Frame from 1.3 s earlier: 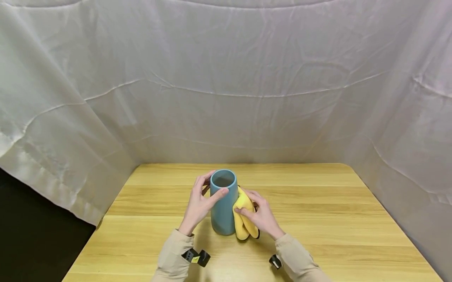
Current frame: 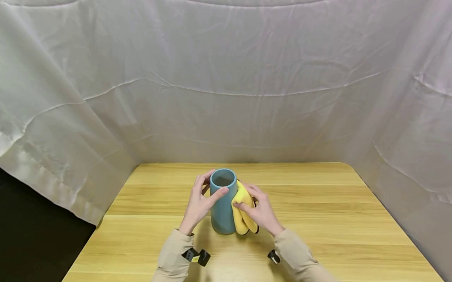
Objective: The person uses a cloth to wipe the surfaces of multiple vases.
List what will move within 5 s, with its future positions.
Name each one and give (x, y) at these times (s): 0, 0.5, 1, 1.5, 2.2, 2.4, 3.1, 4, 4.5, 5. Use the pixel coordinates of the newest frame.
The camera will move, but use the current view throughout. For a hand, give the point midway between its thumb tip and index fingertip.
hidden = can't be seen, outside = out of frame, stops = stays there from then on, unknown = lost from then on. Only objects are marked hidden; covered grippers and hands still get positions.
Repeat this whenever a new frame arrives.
yellow cloth with black trim: (244, 208) (246, 216) (244, 209) (242, 198) (243, 208) (244, 213) (244, 211) (242, 199) (245, 215) (245, 215)
right hand: (237, 193) (238, 202) (237, 193) (235, 183) (236, 193) (237, 199) (237, 197) (236, 186) (238, 200) (238, 200)

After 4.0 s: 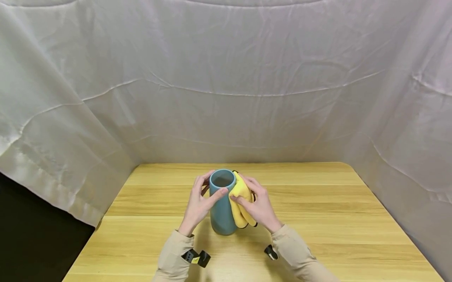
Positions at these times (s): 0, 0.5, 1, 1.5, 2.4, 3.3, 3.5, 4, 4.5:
yellow cloth with black trim: (242, 199) (245, 216) (244, 216) (242, 197) (244, 213) (244, 208) (242, 199) (242, 197) (244, 209)
right hand: (235, 186) (237, 200) (237, 200) (235, 183) (237, 198) (237, 193) (235, 186) (235, 183) (236, 195)

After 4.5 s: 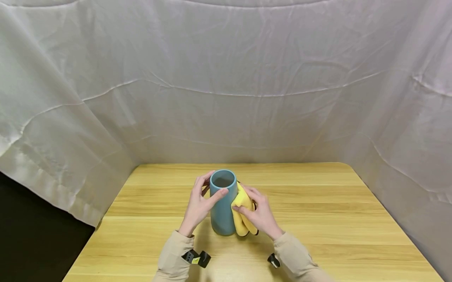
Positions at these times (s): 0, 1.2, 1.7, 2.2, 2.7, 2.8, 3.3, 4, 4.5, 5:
yellow cloth with black trim: (244, 209) (243, 202) (242, 199) (244, 210) (245, 216) (245, 216) (243, 202) (243, 201) (246, 217) (246, 216)
right hand: (236, 195) (236, 188) (235, 185) (237, 196) (238, 201) (238, 201) (236, 187) (236, 187) (238, 202) (238, 201)

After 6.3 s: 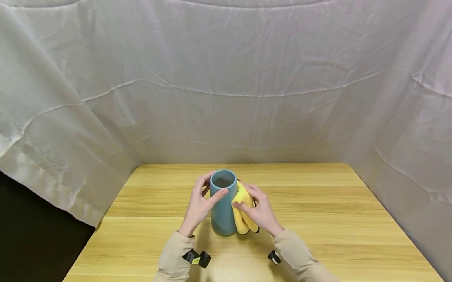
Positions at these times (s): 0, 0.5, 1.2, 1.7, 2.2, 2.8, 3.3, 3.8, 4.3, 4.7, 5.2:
yellow cloth with black trim: (244, 208) (245, 216) (242, 200) (242, 198) (244, 215) (245, 216) (242, 199) (241, 197) (242, 207) (245, 216) (243, 213)
right hand: (236, 193) (238, 202) (236, 186) (235, 184) (237, 200) (237, 201) (235, 185) (234, 183) (236, 192) (237, 201) (237, 197)

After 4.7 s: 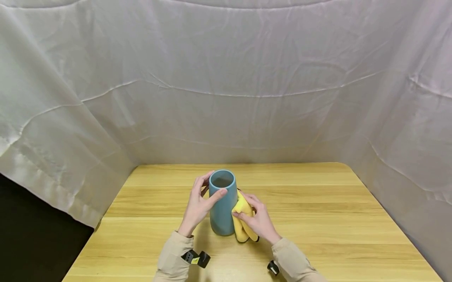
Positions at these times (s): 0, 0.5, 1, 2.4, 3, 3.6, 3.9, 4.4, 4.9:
yellow cloth with black trim: (244, 216) (243, 212) (240, 199) (244, 218) (240, 200) (241, 208) (243, 217) (243, 213) (241, 199)
right hand: (236, 201) (236, 197) (234, 184) (237, 203) (234, 185) (235, 194) (236, 202) (237, 198) (234, 184)

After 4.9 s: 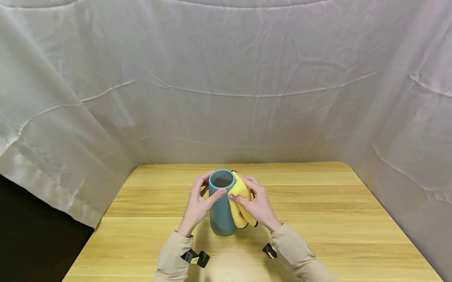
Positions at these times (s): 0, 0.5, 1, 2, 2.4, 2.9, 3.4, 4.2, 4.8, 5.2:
yellow cloth with black trim: (241, 199) (242, 205) (243, 216) (244, 216) (243, 216) (243, 215) (243, 216) (241, 212) (239, 198) (241, 201)
right hand: (234, 184) (235, 191) (237, 202) (237, 201) (236, 201) (236, 202) (236, 202) (235, 196) (233, 184) (233, 188)

